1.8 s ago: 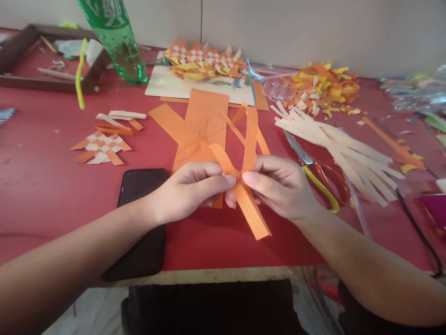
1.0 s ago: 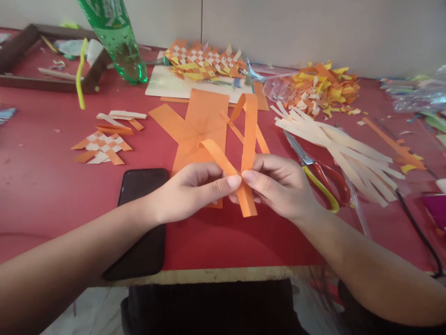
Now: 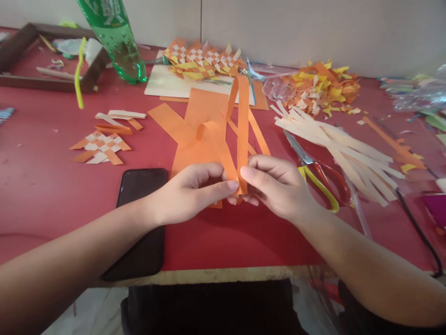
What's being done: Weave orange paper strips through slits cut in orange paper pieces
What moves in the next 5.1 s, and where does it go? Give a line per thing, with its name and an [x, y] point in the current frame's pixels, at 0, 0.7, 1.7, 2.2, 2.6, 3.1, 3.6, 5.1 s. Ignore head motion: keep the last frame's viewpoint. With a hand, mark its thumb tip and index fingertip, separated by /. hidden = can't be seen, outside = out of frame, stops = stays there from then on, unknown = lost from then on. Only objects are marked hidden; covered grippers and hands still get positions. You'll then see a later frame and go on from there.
split pair of narrow orange paper strips: [241, 135] [237, 131] [260, 147] [314, 106] [268, 149] [256, 145] [260, 143] [253, 134]
wide orange paper strip: [192, 144] [192, 144] [192, 144] [192, 144] [192, 144] [192, 144] [192, 144] [233, 157]
left hand: [242, 184]/[231, 197] [247, 181]/[232, 195] [239, 209]/[225, 219] [252, 204]/[232, 212] [246, 184]/[228, 203] [240, 179]/[224, 199] [239, 177]/[223, 196] [168, 189]/[165, 159]
right hand: [240, 169]/[246, 188] [242, 169]/[251, 185] [269, 155]/[249, 153] [290, 71]/[289, 78] [255, 135]/[257, 124] [259, 137]/[249, 137] [257, 141]/[256, 134] [250, 161]/[243, 164]

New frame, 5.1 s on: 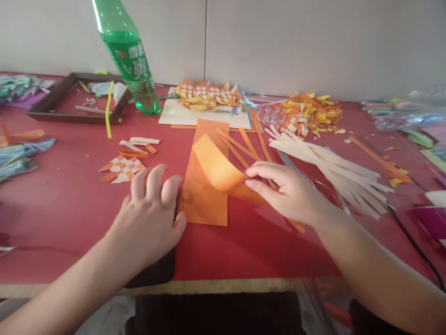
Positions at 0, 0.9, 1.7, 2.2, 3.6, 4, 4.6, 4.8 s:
wide orange paper strip: [233, 180] [249, 181] [278, 188] [289, 183] [290, 183] [288, 181] [261, 211] [267, 210]
black smartphone: [153, 244] [153, 244] [153, 244] [155, 224] [155, 201] [153, 196] stops
left hand: [179, 205]/[177, 179] [205, 169]/[203, 164] [180, 224]/[142, 183] [173, 211]/[137, 186] [126, 166]/[164, 179] [143, 164]/[150, 169] [223, 210]/[212, 195] [188, 210]/[187, 200]
right hand: [248, 181]/[242, 183] [283, 167]/[277, 170] [247, 187]/[242, 176] [250, 185]/[248, 172] [251, 182]/[250, 167] [253, 184]/[251, 168] [242, 230]/[235, 207] [240, 233]/[234, 206]

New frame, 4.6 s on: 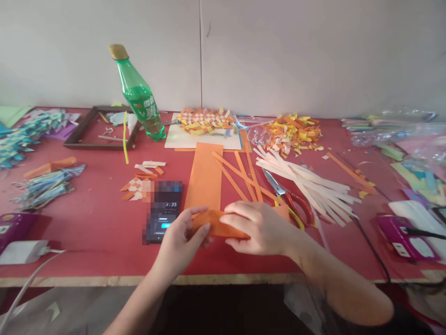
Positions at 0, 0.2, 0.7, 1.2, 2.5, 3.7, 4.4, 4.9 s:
wide orange paper strip: [239, 223] [245, 222] [251, 220] [241, 229] [245, 209] [268, 182] [274, 189] [277, 188]
left hand: [213, 222]/[207, 210] [189, 222]/[189, 214] [158, 245]/[161, 229] [212, 235]/[195, 204] [205, 216]/[209, 213] [219, 214]/[216, 207] [221, 207]/[217, 203] [161, 211]/[160, 198]
right hand: [228, 237]/[223, 220] [228, 239]/[224, 218] [232, 234]/[230, 217] [230, 247]/[229, 228] [229, 223]/[232, 219] [226, 211]/[224, 202] [228, 205]/[228, 199] [230, 206]/[230, 201]

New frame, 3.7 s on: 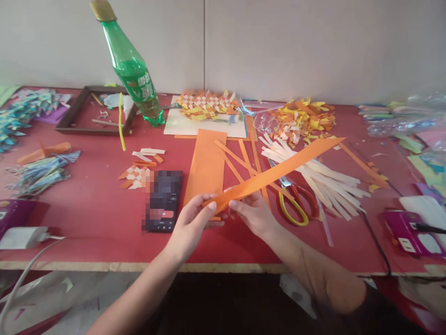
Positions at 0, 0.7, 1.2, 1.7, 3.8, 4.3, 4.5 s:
wide orange paper strip: [275, 173] [282, 181] [285, 180] stops
left hand: [221, 206]/[218, 199] [223, 198]/[219, 194] [160, 201]/[159, 188] [162, 201]/[156, 189] unknown

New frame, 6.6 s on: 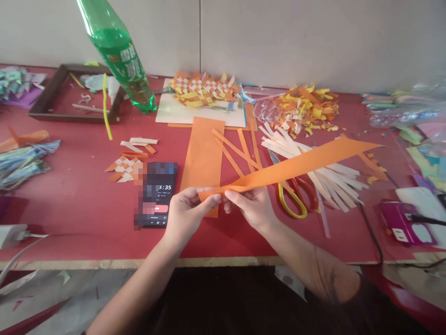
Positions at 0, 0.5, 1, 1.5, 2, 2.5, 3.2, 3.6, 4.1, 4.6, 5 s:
wide orange paper strip: [289, 168] [290, 167] [290, 168] [308, 161] [278, 155] [278, 156] [243, 165] [238, 166] [237, 180] [236, 183] [236, 184]
left hand: [218, 197]/[216, 189] [218, 195]/[216, 191] [222, 198]/[208, 191] [201, 188]/[185, 185] [219, 194]/[215, 196] [218, 195]/[214, 197] [231, 197]/[225, 201] [232, 194]/[225, 199] [230, 201]/[223, 208] [232, 202]/[228, 210] [232, 202]/[226, 207]
right hand: [227, 192]/[224, 193] [227, 191]/[225, 197] [225, 194]/[224, 200] [243, 174]/[242, 180] [228, 191]/[226, 193] [230, 185]/[230, 189] [227, 195]/[228, 199] [234, 187]/[236, 194] [232, 199]/[236, 199] stops

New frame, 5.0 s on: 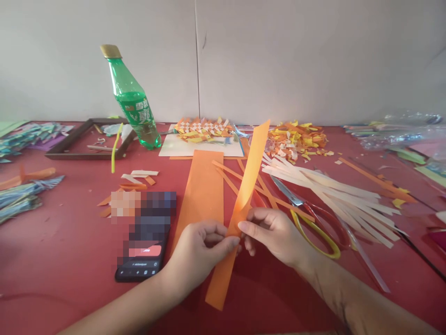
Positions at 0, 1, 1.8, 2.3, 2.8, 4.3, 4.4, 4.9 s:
wide orange paper strip: [240, 212] [235, 235] [233, 245] [234, 255] [230, 260] [219, 282] [220, 283] [219, 287]
left hand: [239, 236]/[233, 245] [237, 237]/[231, 250] [237, 239]/[229, 252] [239, 241]/[231, 254] [238, 237]/[232, 248] [240, 240]/[229, 248] [240, 237]/[236, 247] [241, 236]/[245, 250]
right hand: [235, 228]/[242, 233] [235, 229]/[242, 237] [238, 228]/[244, 231] [239, 228]/[244, 231] [237, 234]/[243, 236] [251, 210]/[261, 215] [248, 215]/[255, 219] [240, 222]/[249, 232]

